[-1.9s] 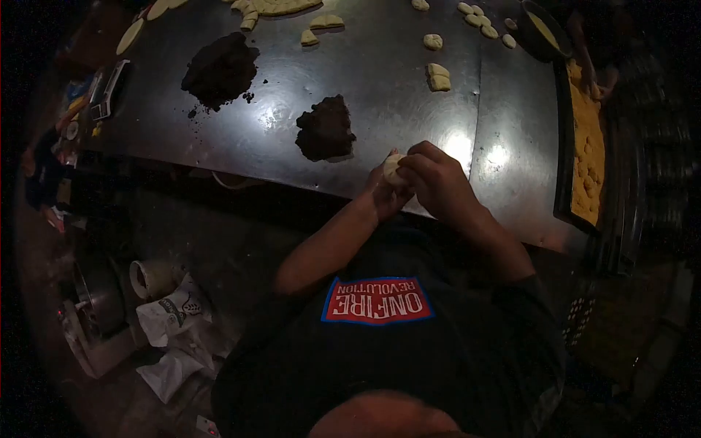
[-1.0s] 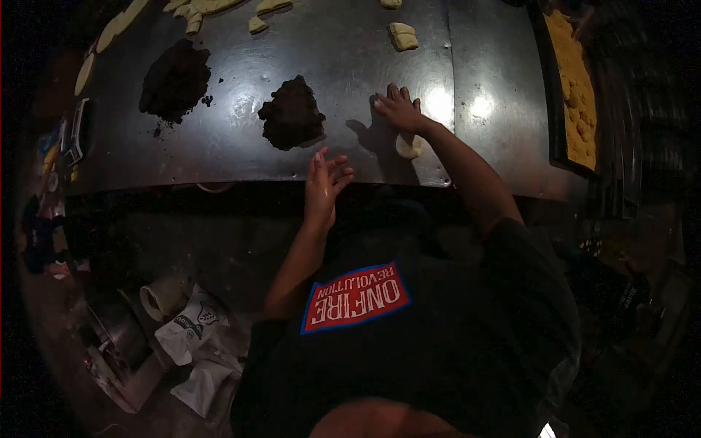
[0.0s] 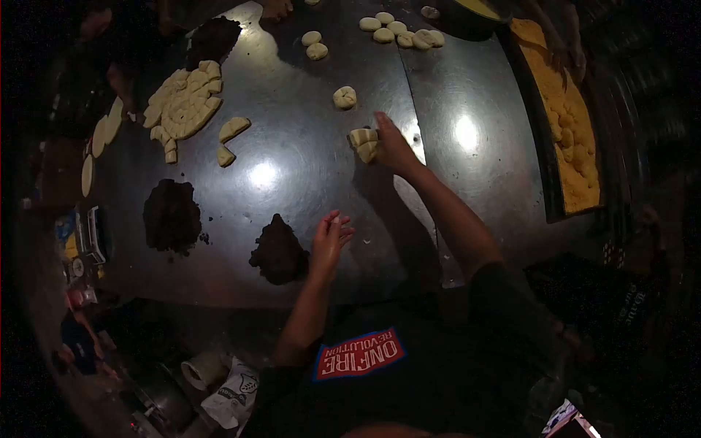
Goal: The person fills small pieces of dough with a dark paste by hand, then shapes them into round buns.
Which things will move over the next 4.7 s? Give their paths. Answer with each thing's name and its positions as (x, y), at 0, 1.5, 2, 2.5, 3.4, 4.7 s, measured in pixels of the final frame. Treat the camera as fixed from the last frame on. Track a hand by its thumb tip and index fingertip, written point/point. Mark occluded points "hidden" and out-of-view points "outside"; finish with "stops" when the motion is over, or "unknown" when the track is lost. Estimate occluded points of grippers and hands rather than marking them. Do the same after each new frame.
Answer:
pale dough piece: (368, 151) (295, 291) (271, 303) (259, 321) (272, 285) (255, 339)
pale dough piece: (361, 137) (335, 228) stops
small lump of dark paste: hidden hidden (275, 231) (304, 230) (270, 286) (252, 350)
left hand: (334, 219)/(336, 213) (259, 295)/(287, 287) (255, 307)/(261, 295) (242, 330)/(245, 313) (256, 291)/(259, 274) (259, 362)/(231, 339)
right hand: (381, 141)/(377, 120) (303, 308)/(297, 298) (290, 236)/(274, 231) (302, 233)/(301, 230) (300, 266)/(286, 258) (269, 345)/(257, 341)

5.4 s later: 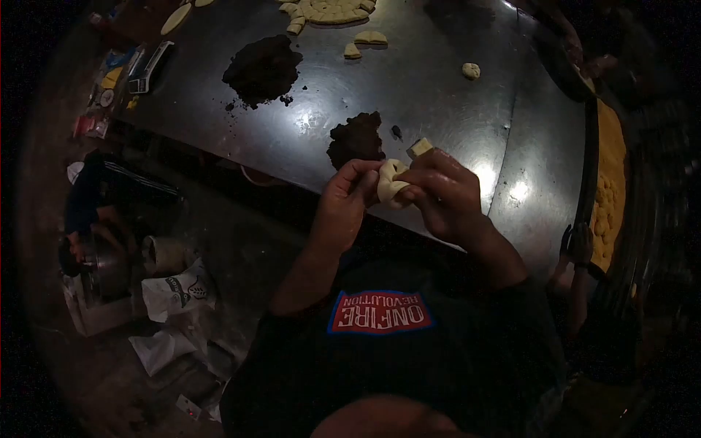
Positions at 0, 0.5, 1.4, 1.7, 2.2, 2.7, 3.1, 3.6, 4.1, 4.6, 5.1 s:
pale dough piece: (393, 183) (366, 199) (451, 197) hidden hidden hidden (523, 173) (573, 52) hidden hidden hidden
pale dough piece: (421, 149) (421, 149) (421, 149) (421, 149) (421, 149) (431, 149) (431, 164) (445, 137) (370, 191) (333, 181) (338, 176)
left hand: (369, 172)/(380, 166) (341, 149)/(370, 163) (407, 193)/(412, 203) (389, 188)/(391, 193) (390, 171)/(393, 170) (432, 157)/(431, 142) (436, 164)/(430, 156) (430, 125)/(431, 121) (330, 156)/(355, 171) (315, 169)/(332, 165) unknown
right hand: (401, 198)/(398, 176) (381, 208)/(390, 191) (450, 199)/(453, 198) (431, 166)/(441, 145) (436, 165)/(455, 149) (449, 224)/(454, 208) (490, 208)/(491, 203) (443, 153)/(444, 139) (373, 178)/(376, 175) (405, 146)/(402, 124) (381, 125)/(373, 119)

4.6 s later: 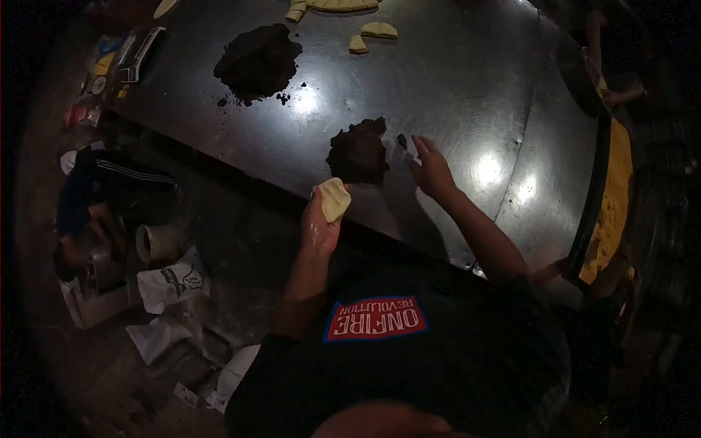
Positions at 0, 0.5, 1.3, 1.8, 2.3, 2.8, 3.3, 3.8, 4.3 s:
pale dough piece: (333, 199) (345, 193) (363, 182) (384, 178) (372, 179) (384, 157) (391, 186) (368, 189) (394, 190)
small lump of dark paste: hidden (377, 127) (355, 200) (392, 187) hidden hidden hidden hidden hidden
right hand: (412, 162)/(410, 137) (386, 132)/(378, 126) (368, 219)/(354, 194) (416, 169)/(418, 154) (383, 222)/(380, 208) (375, 223)/(389, 218) (409, 252)/(415, 238) (379, 263)/(391, 252) (401, 252)/(402, 238)

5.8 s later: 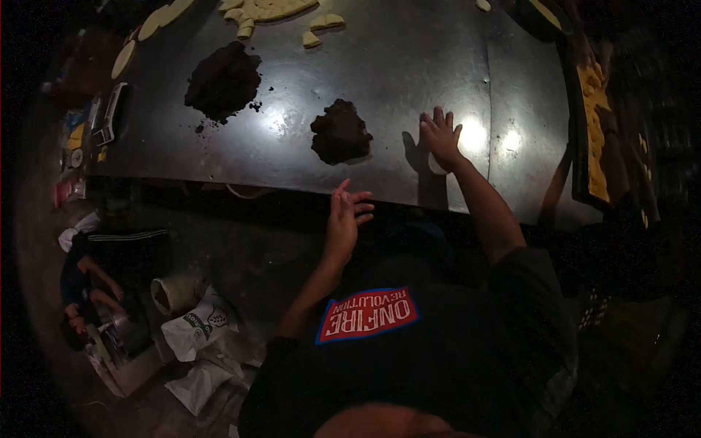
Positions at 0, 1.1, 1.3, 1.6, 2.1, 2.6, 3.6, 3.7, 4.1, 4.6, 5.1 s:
clump of cut dough pieces: hidden (283, 7) (283, 7) (283, 8) (284, 8) (400, 36) (449, 94) stops
pale dough piece: hidden hidden hidden hidden hidden hidden (570, 149) (618, 158) (389, 128) (357, 103) (310, 169)
left hand: (343, 192)/(348, 182) (255, 26)/(258, 28) (256, 17)/(260, 20) (259, 8)/(267, 11) (270, 0)/(264, 7) (386, 18)/(387, 16) (460, 136)/(464, 113) (460, 138)/(463, 115) (368, 85)/(395, 114) (314, 115)/(344, 116) (300, 167)/(304, 160)
right hand: (423, 131)/(428, 114) (324, 23)/(324, 24) outside/(316, 1) outside outside (416, 26)/(414, 25) (571, 155)/(577, 152) (610, 162)/(618, 155) (392, 133)/(401, 125) (362, 120)/(364, 114) (367, 124)/(354, 114)

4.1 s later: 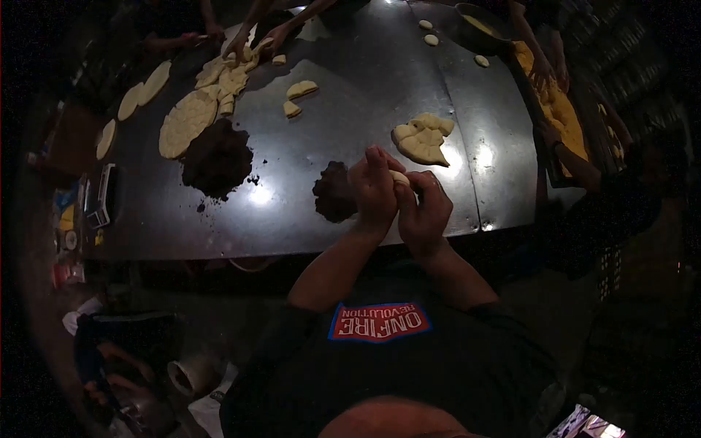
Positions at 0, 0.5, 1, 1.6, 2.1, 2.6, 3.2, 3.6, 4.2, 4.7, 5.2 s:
pale dough piece: (399, 178) (360, 162) (325, 229) (318, 244) (343, 181) (344, 165) (360, 195) (402, 151) (401, 171) (406, 202) (432, 197)
small lump of dark paste: hidden hidden (349, 173) (362, 191) (348, 186) hidden hidden hidden hidden hidden hidden
left hand: (379, 147)/(400, 166) (322, 179)/(346, 176) (316, 229)/(316, 223) (302, 249)/(311, 234) (340, 185)/(343, 175) (332, 169)/(335, 157) (367, 210)/(344, 181) (392, 177)/(382, 156) (362, 153)/(381, 152) (386, 181)/(409, 186) (389, 204)/(398, 208)
right hand: (401, 182)/(407, 174) (368, 176)/(367, 171) (362, 179)/(348, 172) (365, 192)/(361, 193) (375, 196)/(353, 184) (359, 177)/(350, 166) (373, 209)/(369, 186) (412, 167)/(408, 152) (408, 171)/(407, 155) (418, 201)/(418, 186) (434, 194)/(433, 190)

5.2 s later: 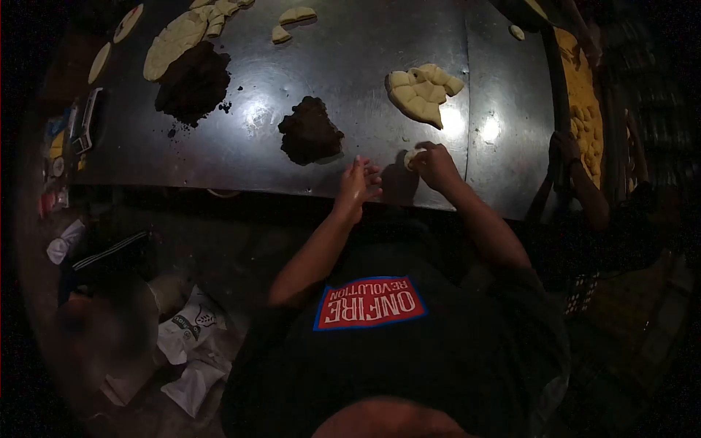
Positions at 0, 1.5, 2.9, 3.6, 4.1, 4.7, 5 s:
pale dough piece: (414, 160) outside hidden hidden hidden hidden hidden
pale dough piece: hidden (407, 86) (322, 162) (278, 187) (272, 199) (323, 111) (334, 113)
small lump of dark paste: hidden hidden hidden (329, 137) (344, 142) (330, 113) (338, 112)
left hand: (359, 157)/(371, 163) (406, 90)/(397, 80) (272, 144)/(305, 144) (259, 185)/(269, 176) (248, 198)/(265, 184) (321, 105)/(322, 98) (324, 105)/(327, 95)
right hand: (417, 158)/(416, 152) (468, 85)/(468, 75) (321, 153)/(324, 140) (336, 135)/(326, 129) (354, 146)/(351, 147) (358, 111)/(349, 102) (349, 105)/(342, 95)

